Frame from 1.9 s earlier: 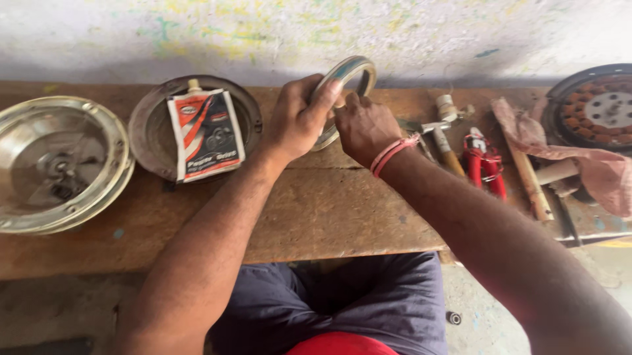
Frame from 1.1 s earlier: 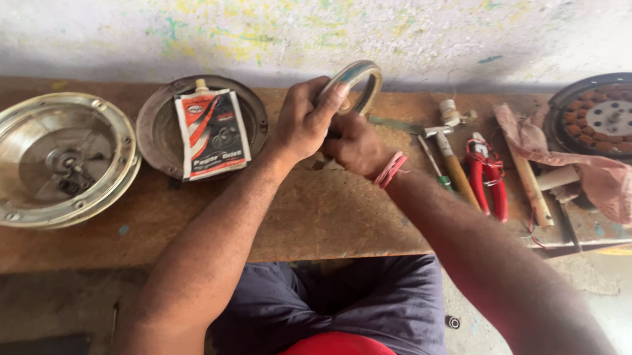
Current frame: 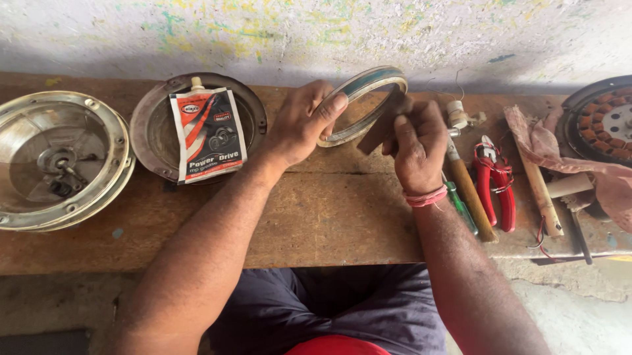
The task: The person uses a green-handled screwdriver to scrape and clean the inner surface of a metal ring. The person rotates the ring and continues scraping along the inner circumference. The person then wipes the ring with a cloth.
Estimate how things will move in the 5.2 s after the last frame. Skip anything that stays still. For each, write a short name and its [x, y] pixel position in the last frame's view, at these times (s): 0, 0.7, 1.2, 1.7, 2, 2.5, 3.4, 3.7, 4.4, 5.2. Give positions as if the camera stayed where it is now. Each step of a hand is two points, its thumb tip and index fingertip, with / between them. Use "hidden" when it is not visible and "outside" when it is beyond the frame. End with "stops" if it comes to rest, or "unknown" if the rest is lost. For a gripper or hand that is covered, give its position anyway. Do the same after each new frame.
metal ring: [361, 106] [360, 110] [363, 105] [363, 103] [354, 103] [356, 106] [338, 100] [343, 99] [360, 107] [360, 105]
brown piece of abrasive cloth: [383, 125] hidden hidden hidden [370, 140] [378, 147] [392, 160] [387, 157] hidden hidden
left hand: [339, 101]/[336, 116] [362, 103]/[343, 114] [367, 97]/[355, 110] [372, 90]/[362, 105] [352, 78]/[336, 102] [357, 90]/[343, 109] [321, 70]/[320, 98] [330, 74]/[325, 100] [364, 99]/[354, 104] [358, 92]/[348, 112]
right hand: [403, 117]/[401, 117] [345, 144]/[343, 135] [336, 152]/[331, 141] [352, 147]/[340, 132] [360, 135]/[355, 132] [355, 131]/[344, 122] [391, 131]/[398, 131] [383, 131]/[372, 127] [370, 138]/[359, 121] [346, 145]/[342, 142]

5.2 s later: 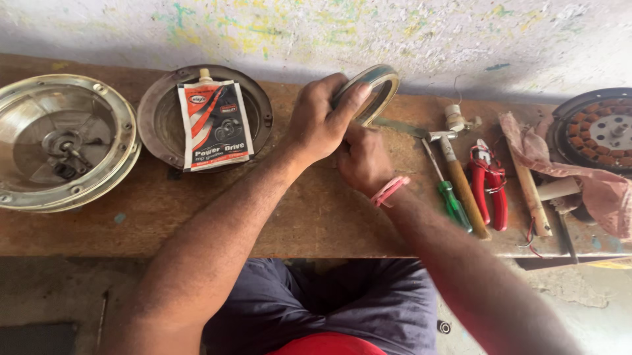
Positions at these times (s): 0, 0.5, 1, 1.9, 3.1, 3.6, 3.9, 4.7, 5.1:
metal ring: [361, 105] [360, 103] [360, 102] [361, 102] [358, 103] [360, 105] [357, 105] [349, 111] [357, 108]
left hand: [361, 91]/[349, 111] [360, 87]/[344, 108] [361, 87]/[348, 106] [363, 85]/[355, 104] [360, 86]/[345, 105] [364, 86]/[349, 105] [361, 88]/[343, 106] [335, 90]/[340, 112] [354, 92]/[346, 111]
right hand: [345, 145]/[342, 142] [340, 138]/[340, 143] [347, 135]/[343, 131] [360, 125]/[355, 117] [337, 142]/[337, 143] [342, 132]/[337, 124] [342, 144]/[340, 134] [352, 135]/[346, 126] [333, 146]/[332, 144]

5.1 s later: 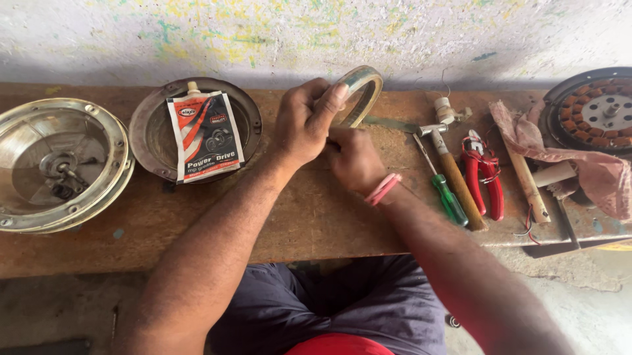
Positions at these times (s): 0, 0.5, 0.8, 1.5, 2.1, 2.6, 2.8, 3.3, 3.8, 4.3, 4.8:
left hand: [342, 93]/[337, 112] [355, 91]/[350, 109] [352, 93]/[352, 91] [354, 92]/[360, 89] [352, 90]/[357, 90] [352, 91]/[360, 89] [352, 95]/[360, 88] [350, 94]/[358, 88] [352, 93]/[361, 85] [355, 90]/[361, 87] [357, 89]/[362, 86]
right hand: [328, 148]/[326, 146] [346, 137]/[338, 127] [341, 137]/[335, 130] [350, 137]/[346, 122] [340, 134]/[336, 126] [350, 130]/[348, 126] [322, 144]/[323, 150] [325, 148]/[323, 146] [333, 140]/[332, 142] [341, 135]/[334, 128] [347, 133]/[343, 129]

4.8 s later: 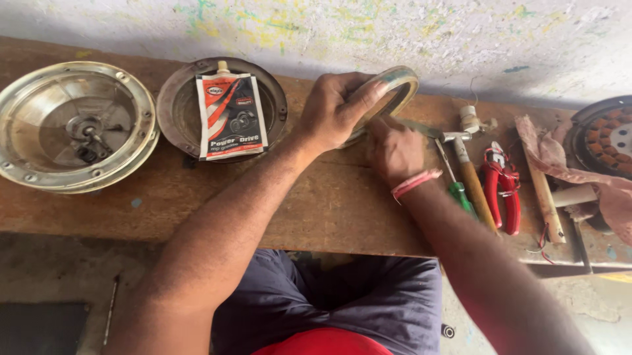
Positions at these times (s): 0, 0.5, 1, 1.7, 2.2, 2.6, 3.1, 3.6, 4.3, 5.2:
metal ring: [376, 106] [376, 106] [377, 107] [376, 105] [377, 106] [392, 106] [370, 109] [370, 107] [372, 108] [360, 103]
left hand: [383, 88]/[388, 86] [380, 90]/[387, 88] [381, 90]/[387, 88] [379, 88]/[386, 86] [378, 97]/[380, 90] [380, 115]/[372, 125] [374, 89]/[356, 110] [383, 79]/[364, 104] [381, 79]/[362, 105] [359, 63]/[350, 93]
right hand: [366, 131]/[362, 126] [369, 135]/[363, 131] [369, 128]/[369, 126] [346, 138]/[346, 138] [372, 129]/[369, 120] [362, 138]/[357, 129] [336, 149]/[331, 146] [342, 144]/[337, 144] [339, 145]/[332, 144] [370, 127]/[368, 119]

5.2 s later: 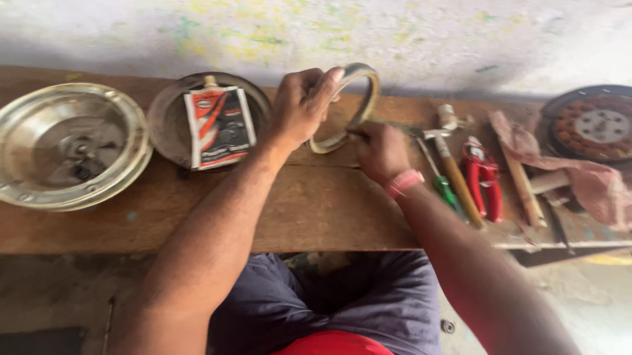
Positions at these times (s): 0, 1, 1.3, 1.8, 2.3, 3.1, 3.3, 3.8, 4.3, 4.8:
metal ring: [344, 108] [344, 116] [354, 112] [355, 112] [359, 107] [361, 110] [360, 111] [359, 112] stops
green-handled screwdriver: [439, 181] [407, 168] [398, 152] [404, 150] [388, 153] [399, 153] [392, 158] [382, 161] [379, 164] hidden
left hand: [340, 71]/[334, 99] [358, 105]/[358, 109] [362, 95]/[357, 105] [370, 98]/[356, 107] [372, 95]/[359, 105] [374, 104]/[360, 113] [375, 101]/[360, 110] [373, 101]/[359, 110] [371, 102]/[359, 111] [366, 100]/[355, 109]
right hand: [355, 131]/[352, 124] [399, 163]/[389, 153] [373, 135]/[367, 128] [379, 138]/[369, 129] [359, 150]/[352, 141] [369, 142]/[364, 142] [364, 149]/[355, 144] [357, 157]/[348, 150] [353, 160]/[345, 154] [387, 141]/[382, 136]

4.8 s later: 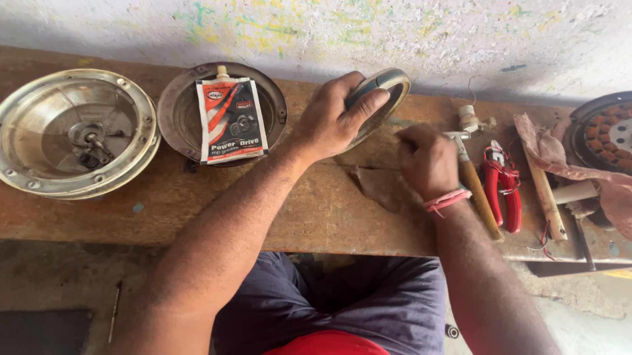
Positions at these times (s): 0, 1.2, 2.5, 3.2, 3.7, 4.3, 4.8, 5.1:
brown piece of abrasive cloth: [384, 187] [405, 145] [375, 138] hidden hidden hidden hidden hidden
left hand: [383, 97]/[370, 106] [384, 108]/[383, 68] [373, 89]/[373, 61] [383, 99]/[384, 68] [385, 95]/[386, 66] [380, 90]/[387, 67] [377, 87]/[382, 67] [374, 86]/[378, 67]
right hand: [403, 140]/[397, 135] [386, 141]/[392, 134] [386, 141]/[383, 127] [363, 136]/[358, 124] [380, 120]/[375, 112] [343, 149]/[346, 153] [356, 139]/[348, 125] [351, 141]/[345, 137]

